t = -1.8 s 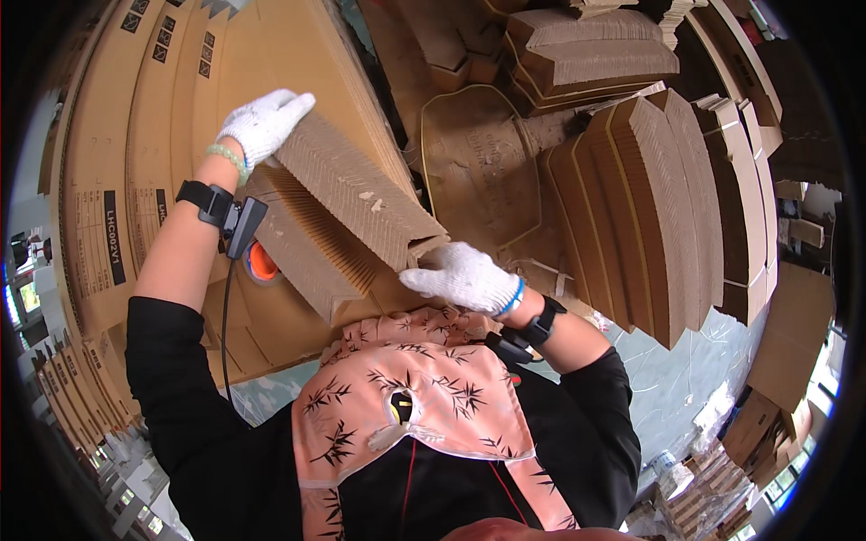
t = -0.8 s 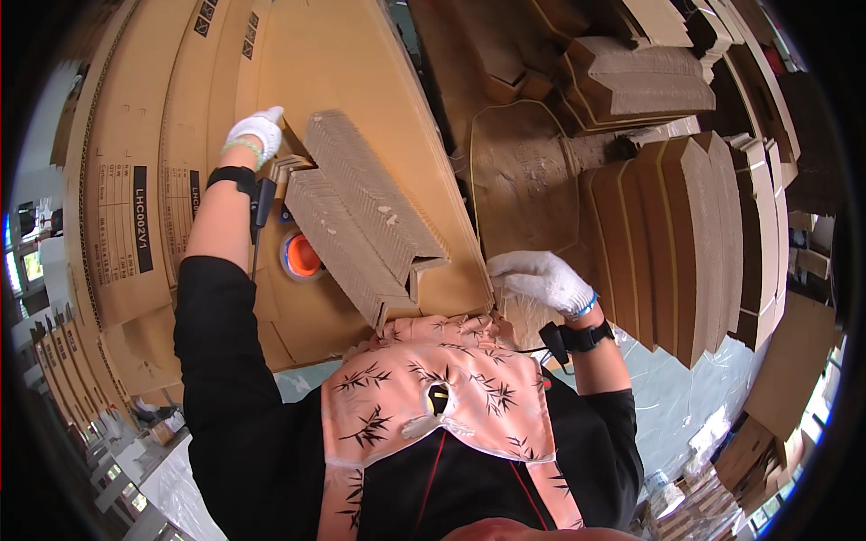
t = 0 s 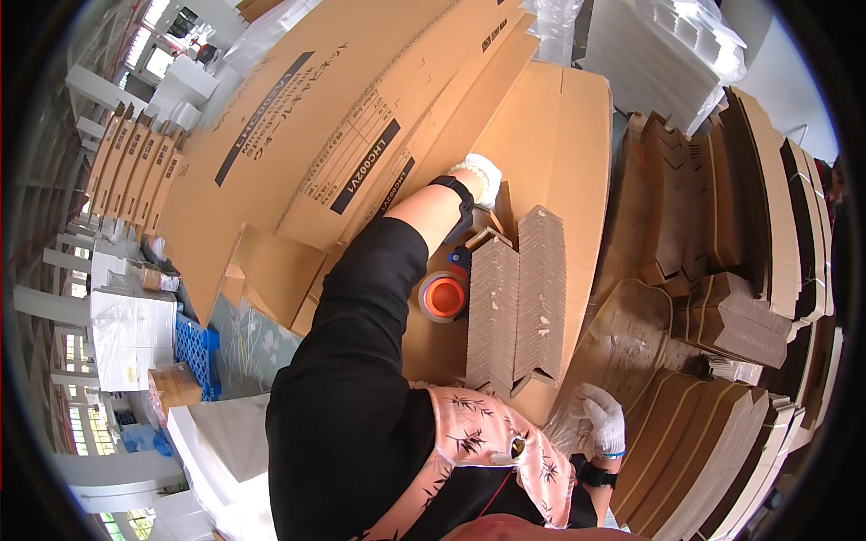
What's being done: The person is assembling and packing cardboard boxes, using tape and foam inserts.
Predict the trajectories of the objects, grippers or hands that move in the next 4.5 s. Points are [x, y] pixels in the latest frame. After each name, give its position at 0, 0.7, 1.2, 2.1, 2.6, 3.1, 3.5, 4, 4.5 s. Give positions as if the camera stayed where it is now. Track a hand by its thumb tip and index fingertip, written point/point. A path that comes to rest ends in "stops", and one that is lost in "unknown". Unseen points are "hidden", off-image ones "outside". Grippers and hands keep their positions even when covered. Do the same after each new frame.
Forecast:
yellow plastic strap: [639, 283] [639, 283] [655, 287] outside [514, 467] [551, 512] [623, 504] stops
bundle of long cardboard corner protectors: [710, 467] [710, 467] [710, 467] [710, 467] [710, 467] [710, 467] [710, 467] [710, 467] [725, 398]
left hand: [483, 204]/[484, 187] [508, 222]/[495, 221] [517, 237]/[507, 203] [566, 167]/[556, 152] [566, 150]/[552, 129] [608, 272]/[626, 236] [648, 262]/[662, 244] [723, 225]/[712, 227] [693, 214]/[700, 204]
right hand: [589, 404]/[583, 390] [589, 418]/[588, 404] [615, 396]/[625, 403] outside [450, 474]/[444, 477] [534, 534]/[532, 533] outside [688, 467]/[683, 451] [714, 445]/[711, 427]

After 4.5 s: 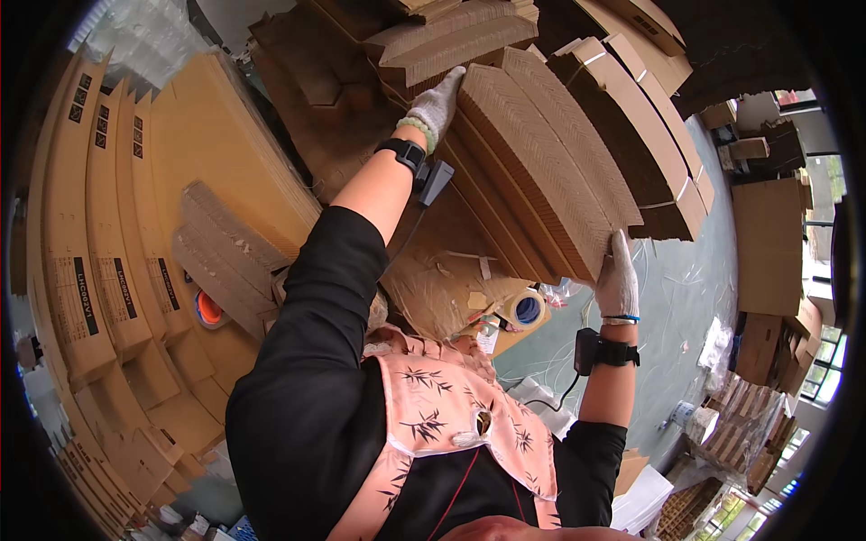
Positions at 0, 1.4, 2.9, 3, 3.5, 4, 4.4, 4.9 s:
bundle of long cardboard corner protectors: [544, 156] [377, 270] [400, 236] [400, 236] [387, 194] [381, 174] [383, 175] [392, 188]
left hand: [349, 67]/[350, 52] [374, 365]/[381, 342] [362, 249]/[370, 237] [343, 222]/[342, 207] [339, 193]/[323, 184] [325, 159]/[318, 149] [335, 158]/[328, 149] [426, 103]/[414, 91]
right hand: [591, 194]/[570, 184] [410, 155]/[418, 144] [473, 316]/[472, 308] [453, 310]/[455, 308] [439, 244]/[430, 262] [424, 217]/[412, 244] [456, 264]/[454, 252] [575, 267]/[566, 254]

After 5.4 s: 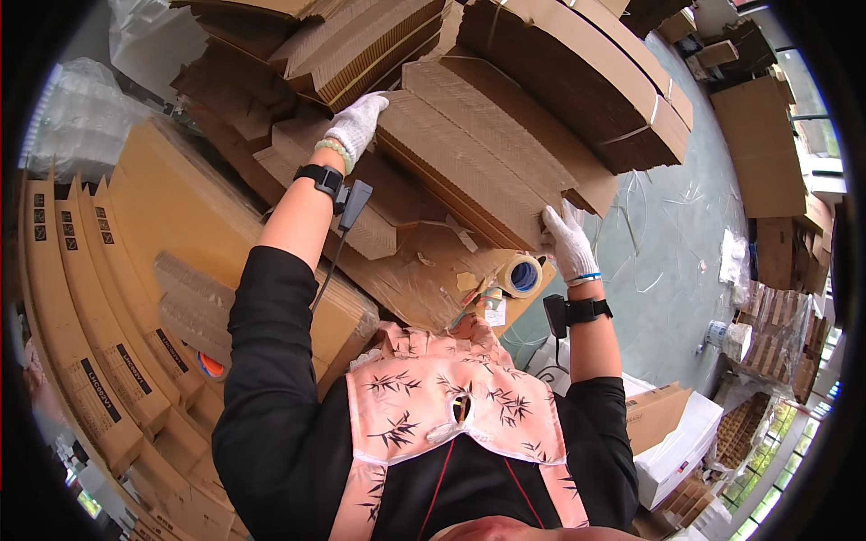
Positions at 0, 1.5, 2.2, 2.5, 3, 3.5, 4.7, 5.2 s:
stack of short cardboard corner protectors: [196, 287] [196, 287] [196, 287] [196, 287] [196, 287] [196, 287] [239, 290] [258, 282]
strapped pile of long cardboard corner protectors: [474, 149] [451, 134] [429, 133] [465, 140] stops
left hand: [384, 97]/[383, 94] [362, 75]/[361, 72] [324, 82]/[327, 87] [297, 109]/[325, 95] [169, 419]/[165, 360] [236, 444]/[231, 415] [168, 238]/[157, 226] [196, 233]/[195, 233]
right hand: [549, 212]/[547, 203] [501, 224]/[506, 210] [486, 210]/[501, 187] [533, 247]/[537, 221] [505, 285]/[496, 262] [465, 302]/[455, 281] [307, 323]/[329, 311] [310, 311]/[328, 313]

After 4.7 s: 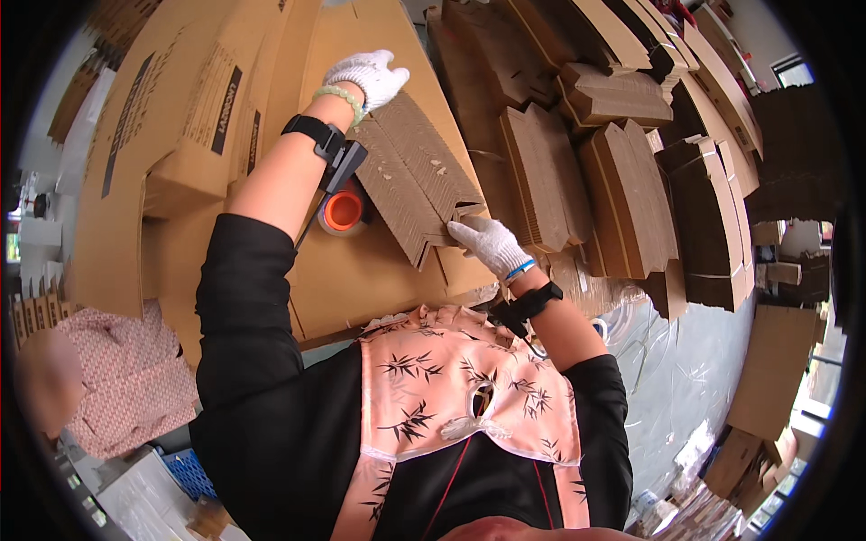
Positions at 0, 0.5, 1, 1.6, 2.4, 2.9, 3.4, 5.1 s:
stack of short cardboard corner protectors: [422, 156] [434, 165] [447, 166] [532, 174] [519, 293] [492, 269] [500, 264] [557, 252]
left hand: [401, 67]/[383, 52] [405, 88]/[390, 89] [422, 85]/[401, 89] [490, 101]/[463, 91] [476, 258]/[458, 251] [441, 273]/[425, 266] [465, 288]/[477, 293] [552, 276]/[565, 294]
right hand: [449, 224]/[456, 232] [467, 217]/[462, 232] [478, 210]/[478, 242] [585, 222]/[583, 260] [560, 311]/[566, 327] [532, 260]/[551, 264] [522, 236]/[535, 226] [579, 307]/[575, 293]

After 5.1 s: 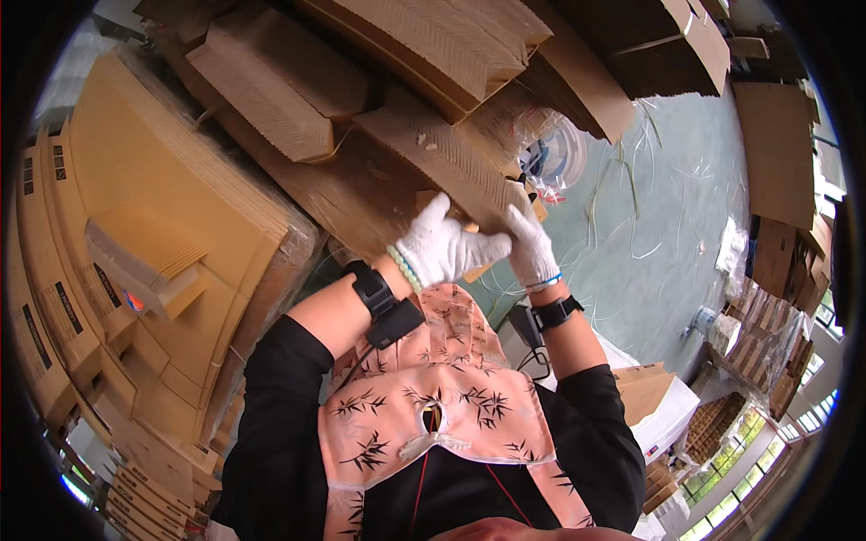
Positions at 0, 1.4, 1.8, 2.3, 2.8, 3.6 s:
stack of short cardboard corner protectors: [440, 156] [415, 146] [409, 143] [405, 142] stops
small bunch of cardboard corner pieces: hidden hidden hidden [459, 199] [459, 195] [479, 227]
left hand: [452, 189]/[489, 197] [454, 190]/[443, 209] [440, 174]/[437, 192] [451, 193]/[431, 187] [453, 193]/[430, 191] [470, 228]/[453, 215]
right hand: [513, 207]/[505, 184] [471, 219]/[471, 174] [464, 218]/[457, 171] [465, 224]/[461, 182] [468, 222]/[468, 181] [481, 260]/[481, 214]

